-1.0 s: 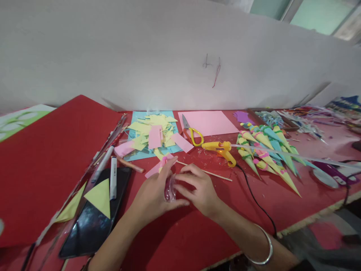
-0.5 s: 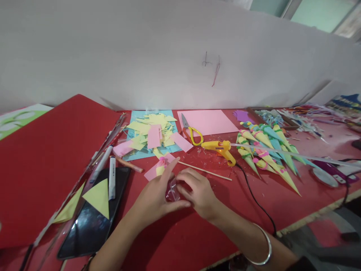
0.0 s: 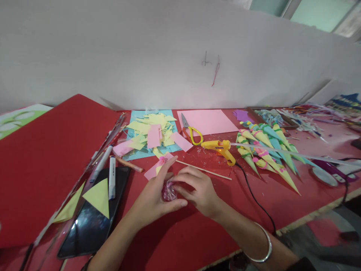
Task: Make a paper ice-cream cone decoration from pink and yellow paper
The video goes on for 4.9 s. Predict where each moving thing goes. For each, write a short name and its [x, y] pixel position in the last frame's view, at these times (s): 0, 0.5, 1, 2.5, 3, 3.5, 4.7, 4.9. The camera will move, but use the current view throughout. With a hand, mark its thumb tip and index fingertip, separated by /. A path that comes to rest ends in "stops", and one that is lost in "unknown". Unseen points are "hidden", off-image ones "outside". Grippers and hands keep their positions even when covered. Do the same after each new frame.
clear plastic bag of pink clay: [170, 190] [173, 193] [169, 188] [140, 175] stops
yellow paper cone with pink top: [160, 168] [160, 168] [160, 168] [164, 172] [172, 178] [178, 179] stops
left hand: [188, 199]/[177, 157] [190, 201]/[181, 159] [184, 196]/[175, 159] [166, 175]/[162, 169] [175, 176]/[170, 169] [181, 181]/[177, 175] [184, 183]/[177, 175] [184, 184]/[177, 175]
right hand: [174, 187]/[170, 185] [175, 187]/[170, 189] [187, 170]/[187, 170] [183, 171]/[182, 172] [186, 170]/[182, 169] [184, 172]/[179, 170] [183, 173]/[183, 161] [182, 173]/[186, 164]

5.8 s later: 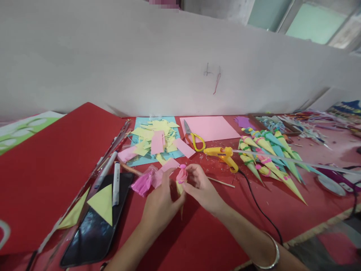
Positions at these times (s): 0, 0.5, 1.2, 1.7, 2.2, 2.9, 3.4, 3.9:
clear plastic bag of pink clay: [146, 181] [155, 176] [172, 187] [177, 191] [179, 192] [170, 188] [169, 196] [159, 180]
yellow paper cone with pink top: [181, 186] [169, 221] stops
left hand: [182, 190]/[177, 171] [159, 174]/[153, 162] [171, 187]/[177, 167] [172, 188]/[178, 164] [173, 189]/[182, 170] [172, 182]/[175, 172] [183, 185]/[184, 190] [161, 175]/[163, 172]
right hand: [183, 186]/[186, 172] [185, 182]/[191, 170] [183, 188]/[175, 183] [179, 191]/[172, 187] [182, 189]/[178, 190] [195, 171]/[192, 169] [184, 187]/[179, 187] [191, 175]/[187, 173]

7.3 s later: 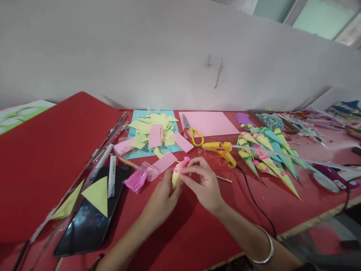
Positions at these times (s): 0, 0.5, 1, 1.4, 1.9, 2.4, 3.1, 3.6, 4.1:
yellow paper cone with pink top: [177, 177] [179, 176] [179, 175] [179, 174] [179, 175] [180, 176] [181, 176] [183, 182] [185, 190]
left hand: [182, 181]/[182, 173] [184, 179]/[185, 164] [183, 179]/[183, 165] [181, 179]/[182, 166] [182, 181]/[183, 171] [182, 182]/[182, 166] [183, 182]/[181, 168] [170, 173]/[163, 156] unknown
right hand: [182, 176]/[178, 172] [184, 176]/[179, 172] [184, 174]/[188, 159] [185, 172]/[194, 162] [184, 173]/[194, 158] [185, 176]/[192, 156] [184, 175]/[191, 156] [182, 176]/[190, 154] [182, 183]/[182, 162]

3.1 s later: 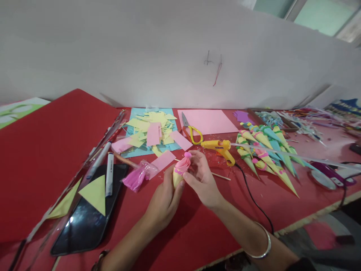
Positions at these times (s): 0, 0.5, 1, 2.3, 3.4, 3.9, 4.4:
clear plastic bag of pink clay: [138, 176] [138, 176] hidden [146, 162] stops
yellow paper cone with pink top: [178, 175] [181, 181] [183, 188] [182, 193] stops
left hand: [181, 181]/[180, 167] [168, 172]/[161, 155] unknown
right hand: [182, 174]/[189, 154] [180, 174]/[188, 153] [180, 182]/[181, 161] [180, 179]/[173, 176] [175, 183]/[164, 179] [174, 185]/[171, 188] [184, 171]/[179, 171]

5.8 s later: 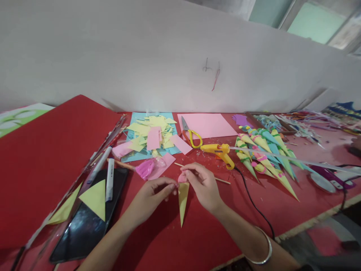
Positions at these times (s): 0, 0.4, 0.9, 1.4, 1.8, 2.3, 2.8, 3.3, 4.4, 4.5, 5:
left hand: [176, 186]/[178, 192] [177, 190]/[174, 197] [174, 182]/[173, 187] [171, 182]/[167, 197] [171, 182]/[174, 184] [165, 176]/[159, 196] [169, 178]/[168, 189] [166, 177]/[166, 179] [166, 175]/[166, 190] [166, 175]/[166, 189] [171, 180]/[164, 198]
right hand: [186, 173]/[181, 172] [184, 174]/[180, 175] [183, 175]/[179, 173] [181, 177]/[177, 175] [182, 176]/[177, 175] [183, 175]/[177, 174] [181, 177]/[179, 179] [183, 176]/[179, 177] [181, 177]/[176, 178] [181, 178]/[174, 179] [181, 180]/[171, 180]

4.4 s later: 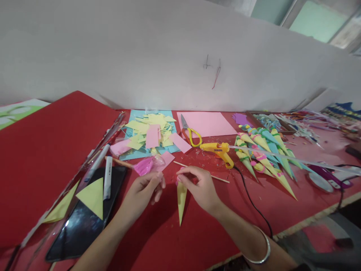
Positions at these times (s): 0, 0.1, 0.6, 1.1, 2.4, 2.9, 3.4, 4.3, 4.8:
yellow paper cone with pink top: [182, 196] [182, 196] [180, 195] [180, 196] [171, 189] [168, 185] [175, 171] [172, 172] [169, 168]
left hand: [164, 174]/[164, 189] [165, 174]/[165, 188] [169, 178]/[163, 197] [180, 193]/[176, 203] [167, 174]/[169, 179] [171, 179]/[169, 185] [171, 177]/[169, 185] [172, 184]/[173, 188] [167, 181]/[169, 186]
right hand: [180, 176]/[175, 177] [180, 177]/[173, 178] [179, 179]/[170, 178] [180, 178]/[171, 179] [176, 180]/[169, 183] [174, 182]/[170, 186] [171, 185]/[168, 188] [183, 174]/[180, 171] [184, 172]/[180, 172]

